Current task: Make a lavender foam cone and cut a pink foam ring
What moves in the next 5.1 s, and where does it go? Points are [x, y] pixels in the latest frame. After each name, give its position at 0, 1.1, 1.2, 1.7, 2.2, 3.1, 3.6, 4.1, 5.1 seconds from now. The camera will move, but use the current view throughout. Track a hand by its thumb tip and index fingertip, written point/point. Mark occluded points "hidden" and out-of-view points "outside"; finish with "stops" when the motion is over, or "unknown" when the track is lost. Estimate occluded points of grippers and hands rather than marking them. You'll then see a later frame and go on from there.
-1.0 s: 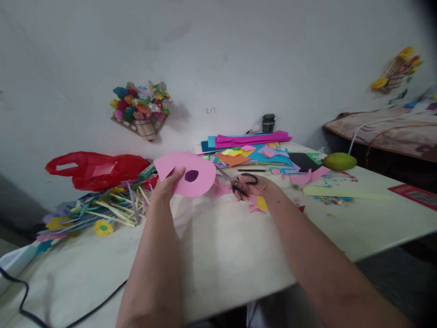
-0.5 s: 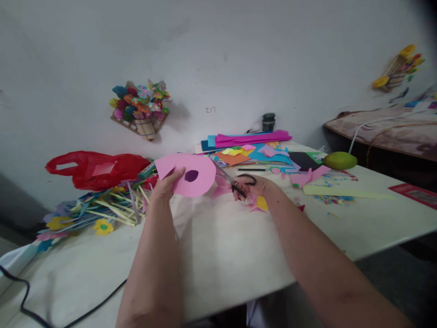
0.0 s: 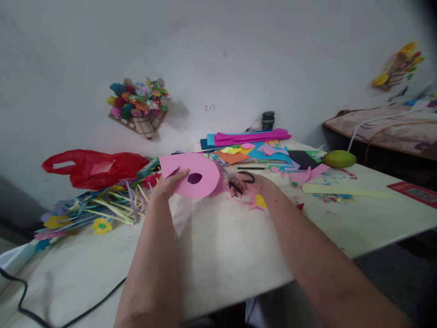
black-handled scissors: [234, 180] [227, 177] [227, 177] [224, 172] [216, 171] [204, 184] [206, 181] [207, 179] [209, 178]
pink foam ring on lavender cone: [195, 177] [194, 178] [194, 178] [194, 164] [190, 158] [179, 176] [182, 174] stops
left hand: [189, 171]/[185, 164] [188, 171]/[185, 164] [188, 170]/[184, 164] [184, 164]/[185, 172] [190, 161]/[183, 160] [177, 179]/[170, 179] [179, 178]/[170, 178] [179, 176]/[169, 175] [176, 172]/[165, 162]
right hand: [234, 176]/[229, 186] [228, 179]/[238, 179] [227, 179]/[237, 180] [219, 175]/[222, 176] [208, 180]/[208, 175] [195, 191]/[200, 187] [201, 185]/[204, 186] [200, 184]/[205, 183] [203, 179]/[204, 183]

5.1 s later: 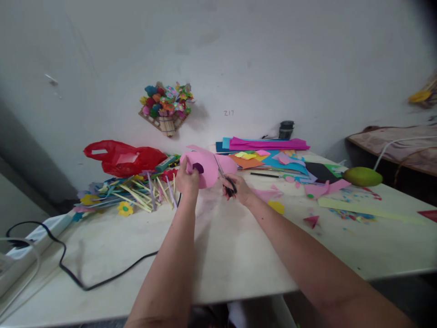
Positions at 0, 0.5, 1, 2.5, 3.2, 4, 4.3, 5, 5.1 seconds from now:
black-handled scissors: [225, 178] [226, 178] [227, 177] [231, 175] stops
pink foam ring on lavender cone: [200, 169] [201, 168] [200, 168] [203, 170] [206, 172] [209, 175] [208, 175] [204, 174] [204, 175]
left hand: [194, 169]/[185, 158] [195, 170]/[186, 158] [195, 170]/[186, 159] [196, 169]/[191, 157] [198, 171]/[195, 158] [204, 173]/[200, 157] [203, 173]/[198, 156] [199, 173]/[191, 158] [199, 173]/[192, 158]
right hand: [219, 178]/[220, 182] [220, 179]/[223, 182] [219, 179]/[221, 180] [226, 180]/[227, 182] [227, 179]/[227, 180] [228, 178]/[230, 180] [227, 179]/[227, 177] [229, 179]/[229, 181] [229, 179]/[232, 183]

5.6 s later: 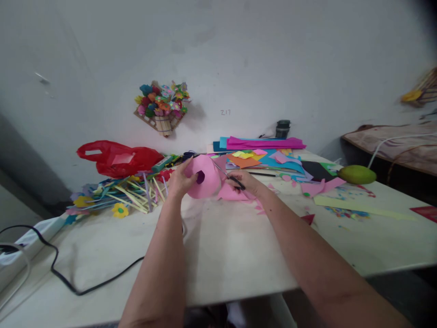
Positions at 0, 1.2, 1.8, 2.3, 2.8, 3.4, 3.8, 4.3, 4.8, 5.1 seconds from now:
pink foam ring on lavender cone: [202, 176] [200, 174] [203, 175] [203, 177] [206, 179] [197, 169] stops
left hand: [196, 174]/[191, 159] [197, 173]/[185, 162] [200, 174]/[192, 161] [200, 175]/[194, 161] [203, 176]/[197, 162] [193, 167]/[181, 157] [193, 167]/[178, 158] stops
right hand: [225, 182]/[227, 183] [224, 181]/[224, 179] [224, 180]/[228, 182] [224, 180]/[225, 182] [224, 180]/[226, 181] [224, 175]/[227, 175] [220, 180]/[226, 184] [218, 183]/[218, 183] stops

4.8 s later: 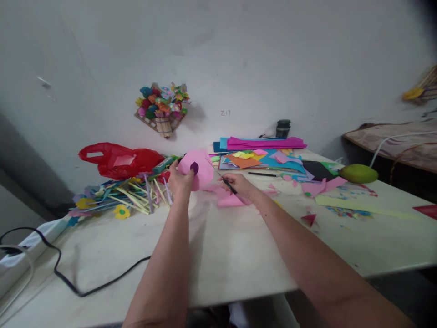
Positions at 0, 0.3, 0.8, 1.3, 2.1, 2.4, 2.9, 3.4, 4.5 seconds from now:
black-handled scissors: [226, 181] [226, 181] [228, 179] [230, 171] [238, 169] [237, 169] [231, 172] [234, 169] [240, 166]
pink foam ring on lavender cone: [195, 169] [196, 169] [200, 171] [208, 171] [214, 172] [215, 174] [204, 164] [204, 161] [216, 163]
left hand: [193, 169]/[177, 162] [194, 169]/[177, 162] [196, 170]/[179, 160] [198, 164]/[187, 157] [208, 185]/[204, 166] [195, 169]/[192, 159] [194, 163]/[190, 168] [192, 161]/[189, 168] [217, 179]/[209, 169]
right hand: [219, 186]/[219, 184] [219, 185]/[219, 184] [219, 183]/[221, 180] [222, 176]/[225, 168] [232, 172]/[233, 166] [232, 174]/[233, 166] [223, 176]/[225, 170] [225, 169]/[229, 165] [232, 165]/[235, 162]

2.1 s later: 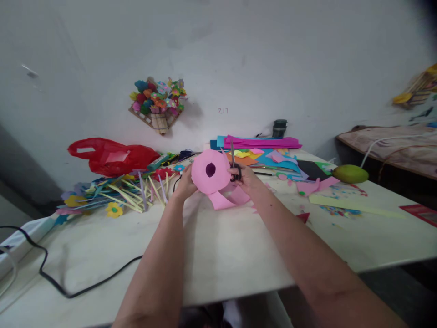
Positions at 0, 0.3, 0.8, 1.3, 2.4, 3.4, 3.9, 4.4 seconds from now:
black-handled scissors: [234, 168] [234, 167] [227, 171] [230, 167] [236, 164] [226, 170] [227, 172] [224, 173]
pink foam ring on lavender cone: [210, 170] [211, 172] [200, 162] [200, 159] [212, 161] [196, 152] [194, 157] [191, 163]
left hand: [204, 183]/[201, 164] [191, 166]/[188, 157] [190, 161]/[186, 166] [189, 158]/[185, 166] [213, 177]/[206, 167] [206, 168]/[195, 161] unknown
right hand: [229, 171]/[230, 164] [229, 172]/[229, 165] [219, 174]/[221, 169] [221, 168]/[225, 164] [228, 164]/[232, 161] [223, 167]/[221, 170] [223, 169]/[223, 177] [222, 171]/[216, 174]

